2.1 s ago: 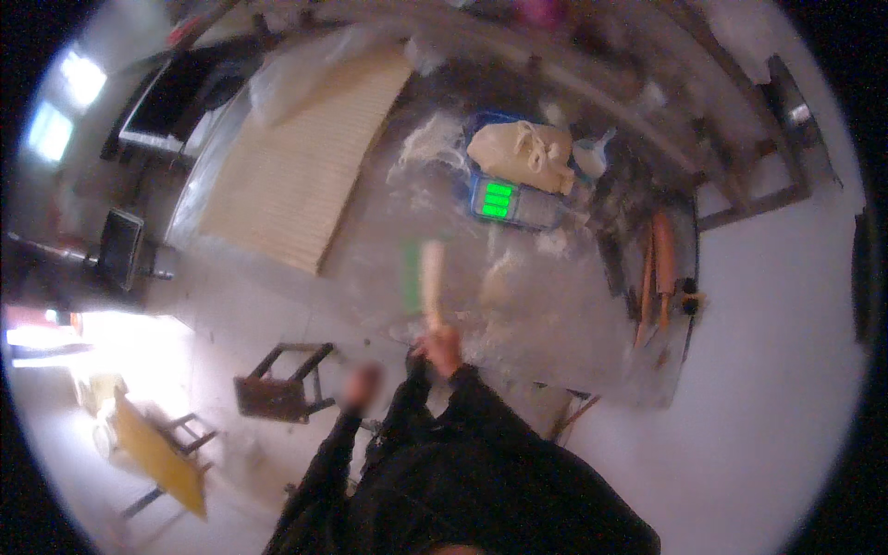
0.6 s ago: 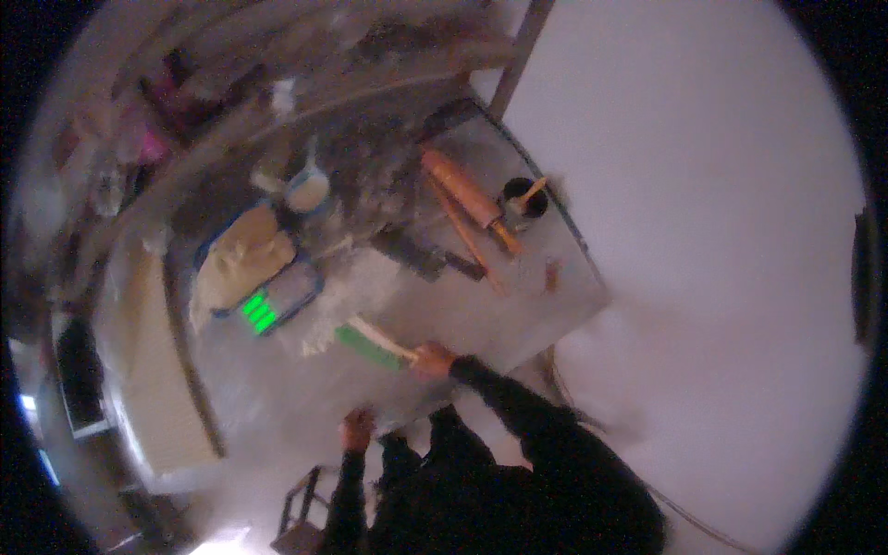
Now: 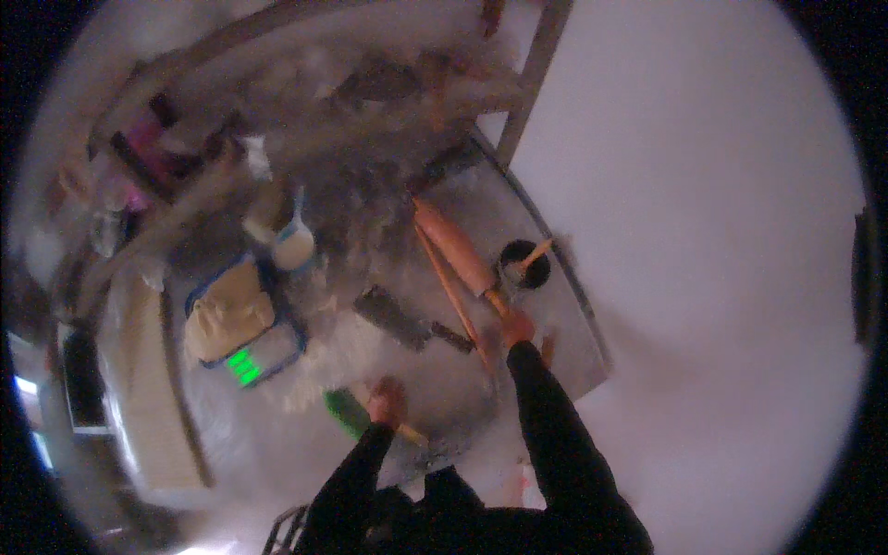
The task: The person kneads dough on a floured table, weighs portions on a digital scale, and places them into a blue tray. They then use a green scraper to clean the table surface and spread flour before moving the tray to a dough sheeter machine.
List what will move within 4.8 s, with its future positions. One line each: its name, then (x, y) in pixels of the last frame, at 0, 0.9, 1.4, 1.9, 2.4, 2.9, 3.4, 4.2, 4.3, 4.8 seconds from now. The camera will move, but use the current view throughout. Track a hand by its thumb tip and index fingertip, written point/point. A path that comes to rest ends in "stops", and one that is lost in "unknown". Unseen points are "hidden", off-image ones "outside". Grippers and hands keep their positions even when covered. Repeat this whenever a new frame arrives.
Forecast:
thick wooden rolling pin with handles: (455, 250) (353, 178) (348, 172) (348, 172) (348, 172) (348, 172) (360, 186) (343, 178) stops
thin wooden rolling stick: (450, 291) (450, 291) (443, 303) (404, 209) (393, 179) (393, 179) (393, 179) hidden hidden hidden
metal cup with a wooden-handled brush in it: (523, 266) (523, 266) (523, 266) (523, 266) (523, 266) (474, 190) (438, 172) stops
dough scraper with wooden grip: (547, 348) (547, 348) (547, 348) (547, 348) (547, 348) (547, 348) (547, 348) (510, 329) (501, 329) (481, 323)
left hand: (396, 400)/(396, 389) (414, 382)/(401, 364) (425, 382)/(412, 360) (419, 387)/(404, 366) (401, 382)/(390, 364) (414, 384)/(403, 362) (411, 392)/(400, 372) (412, 376)/(404, 359) (439, 375)/(433, 358) (449, 348)/(445, 337)
right hand: (491, 321)/(503, 317) (425, 261)/(434, 252) (490, 345)/(494, 340) (434, 261)/(439, 252) (486, 298)/(496, 287) (459, 219)/(463, 218) (395, 247)/(400, 241) (508, 333)/(521, 323) (502, 339)/(514, 328) (494, 326)/(492, 326)

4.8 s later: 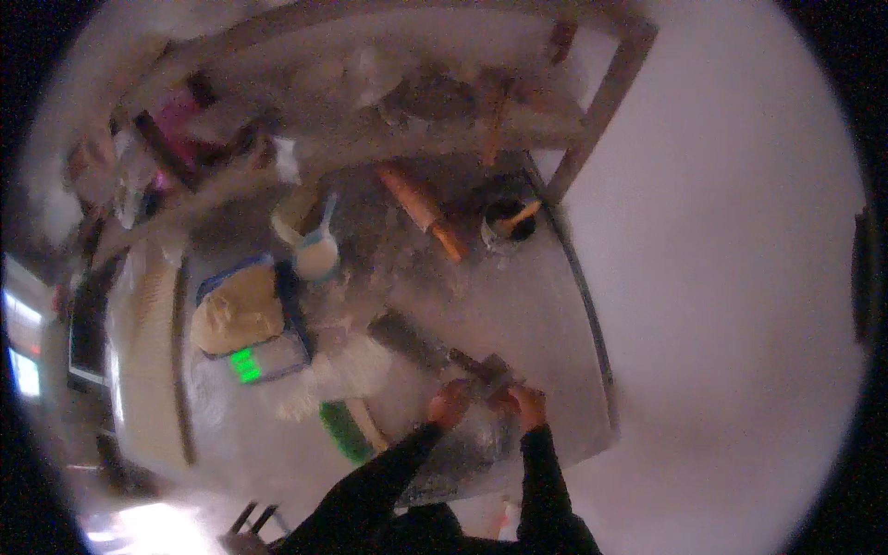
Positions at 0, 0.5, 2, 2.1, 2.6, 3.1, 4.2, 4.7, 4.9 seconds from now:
green-bristled hand brush: (355, 430) (355, 430) (355, 430) (355, 430) (355, 430) (355, 430) (355, 430) (364, 332) (338, 344)
dough scraper with wooden grip: (502, 383) (532, 236) hidden hidden hidden hidden hidden hidden hidden
metal cleaver: (419, 344) (419, 344) (379, 276) (485, 229) stops
blue digital scale loaded with dough: (250, 321) (250, 321) (250, 321) (250, 321) (260, 319) (265, 318) (279, 383) (281, 389) (279, 391)
left hand: (464, 397)/(464, 384) (424, 402)/(424, 394) (246, 413)/(250, 410) (232, 408)/(235, 404) (219, 351)/(226, 348) (233, 346)/(239, 341) (268, 429)/(263, 424) (260, 437)/(262, 430) (258, 435)/(261, 428)
right hand: (514, 390)/(512, 390) (551, 252)/(545, 251) (405, 297)/(411, 293) (373, 324)/(378, 317) (314, 321)/(317, 331) (317, 316)/(322, 317) (408, 354)/(418, 339) (413, 364)/(415, 362) (395, 343)/(397, 340)

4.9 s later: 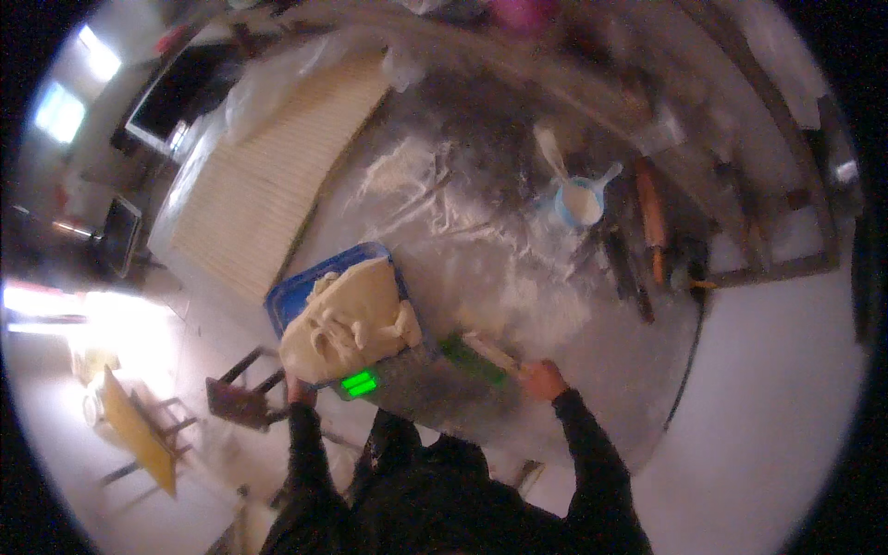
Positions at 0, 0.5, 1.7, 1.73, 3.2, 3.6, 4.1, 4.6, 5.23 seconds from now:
green-bristled hand brush: (481, 357) (455, 248) (428, 161) (391, 153) (527, 224) (485, 270) (536, 365) (544, 412) (551, 404)
blue digital scale loaded with dough: (351, 323) (362, 315) (357, 322) (352, 323) (355, 301) (369, 298) (376, 294) (382, 301) (382, 301)
left hand: (297, 363)/(301, 350) (301, 360)/(310, 348) (317, 364)/(317, 354) (315, 365)/(315, 355) (312, 347)/(314, 334) (306, 336)/(314, 322) (308, 309)/(319, 294) (319, 375)/(325, 368) (475, 395)/(479, 385)
right hand: (523, 371)/(525, 367) (482, 266)/(489, 265) (421, 197)/(420, 199) (403, 193)/(401, 195) (506, 247)/(507, 246) (496, 304)/(498, 308) (539, 394)/(548, 382) (569, 418)/(568, 413) (558, 426)/(557, 417)

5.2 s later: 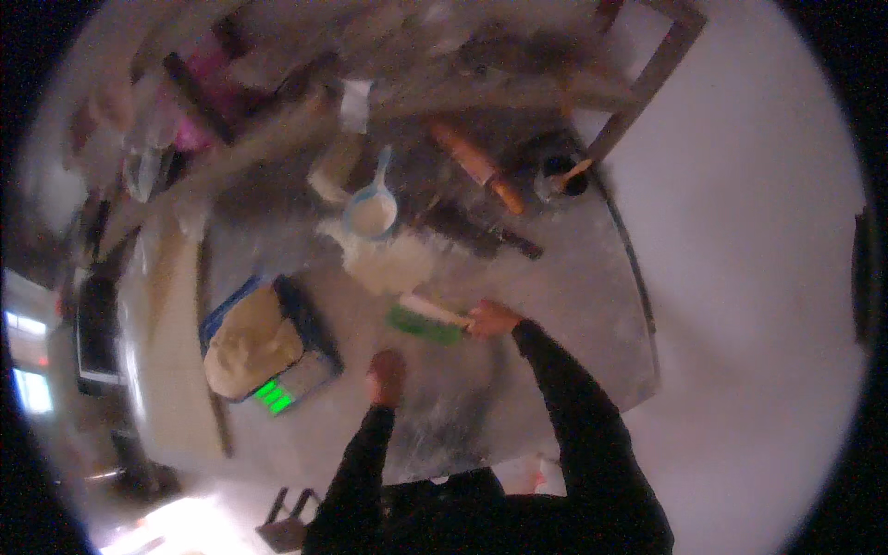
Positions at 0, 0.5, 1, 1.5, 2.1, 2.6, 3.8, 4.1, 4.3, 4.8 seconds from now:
thick wooden rolling pin with handles: (470, 160) (470, 160) (470, 160) (470, 160) (470, 160) (470, 160) (482, 178) (478, 171) stops
metal cleaver: (475, 232) (488, 234) (494, 256) (622, 193) (603, 153) (598, 119) hidden hidden hidden hidden
light blue plastic flour scoop: (370, 212) (370, 212) (370, 212) (370, 212) (370, 212) (370, 212) (370, 212) (370, 212) (370, 212) (388, 190)
left hand: (393, 366)/(389, 356) (427, 362)/(413, 348) (427, 365)/(409, 346) (424, 370)/(403, 351) (427, 367)/(407, 347) (436, 368)/(414, 348) (435, 370)/(413, 354) (441, 374)/(420, 357) stops
right hand: (467, 335)/(468, 330) (526, 256)/(535, 253) (534, 303)/(531, 312) (640, 286)/(634, 287) (642, 242)/(634, 243) (610, 144)/(607, 140) (506, 230)/(517, 223) (495, 212)/(501, 203) (445, 222)/(453, 221) (415, 211)/(416, 218)

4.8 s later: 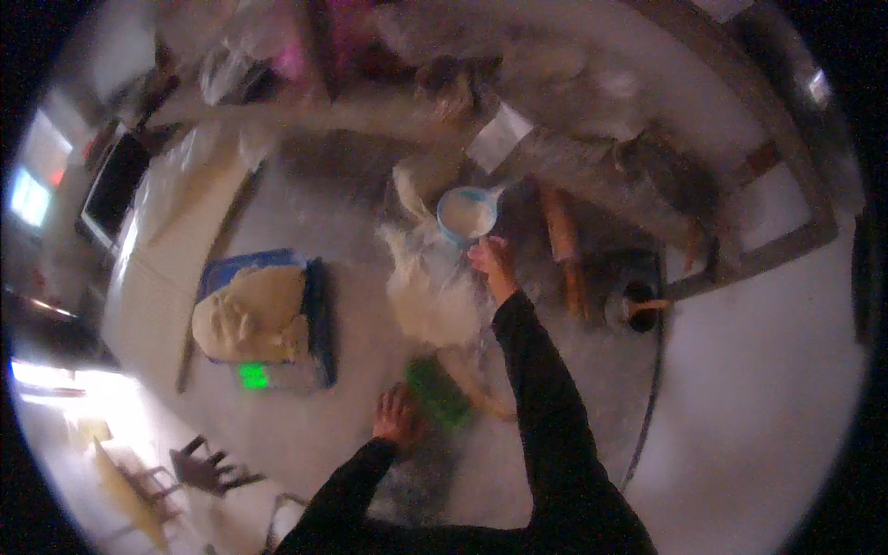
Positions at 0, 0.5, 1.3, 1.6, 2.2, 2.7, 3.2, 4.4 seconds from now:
green-bristled hand brush: (451, 386) (451, 386) (413, 252) (459, 284) (467, 315) (470, 328) (484, 325) (550, 362)
light blue plastic flour scoop: (468, 215) (493, 216) stops
left hand: (426, 419)/(418, 394) (430, 412)/(421, 386) (427, 412)/(423, 388) (427, 415)/(422, 387) (425, 413)/(417, 386) (427, 411)/(420, 385) (424, 405)/(417, 382) (261, 372)/(273, 368)
right hand: (484, 244)/(481, 251) (489, 404)/(498, 392) (402, 273)/(401, 277) (436, 298)/(435, 300) (443, 340)/(441, 341) (478, 367)/(477, 361) (520, 336)/(521, 331) (526, 382)/(540, 378)

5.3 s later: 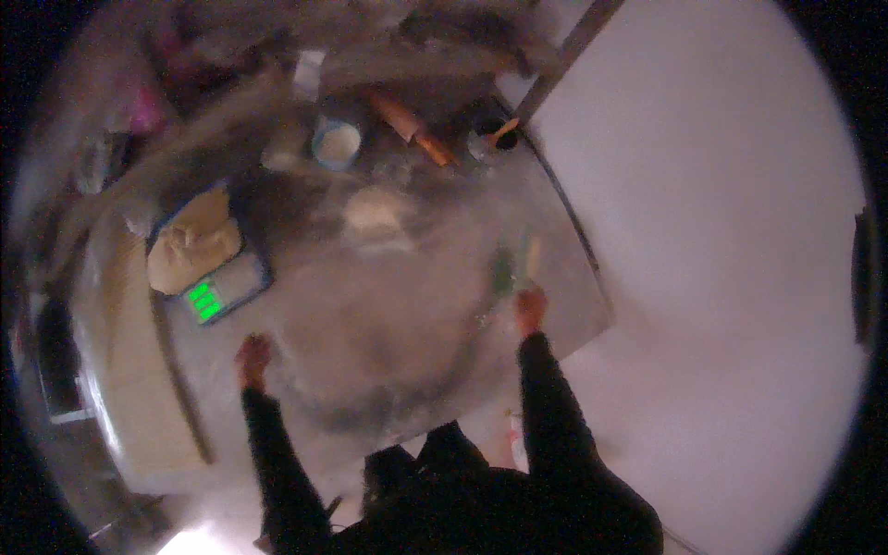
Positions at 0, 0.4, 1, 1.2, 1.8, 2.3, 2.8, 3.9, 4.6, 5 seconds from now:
green-bristled hand brush: (520, 266) (528, 263) (503, 207) (554, 193) (525, 154) (532, 179) (538, 202) (555, 292) (449, 371) (398, 316)
left hand: (261, 330)/(265, 325) (367, 362)/(370, 359) (369, 349)/(364, 348) (366, 365)/(359, 366) (358, 355)/(361, 360) (353, 354)/(360, 358) (356, 346)/(365, 352) (321, 366)/(331, 372) (305, 403)/(315, 404) (316, 406)/(325, 406)
right hand: (533, 295)/(538, 286) (520, 292)/(524, 288) (506, 240)/(510, 236) (544, 218)/(549, 221) (525, 183)/(528, 176) (521, 206)/(526, 200) (521, 226)/(530, 226) (529, 324)/(537, 318) (490, 342)/(477, 342) (442, 305)/(436, 301)

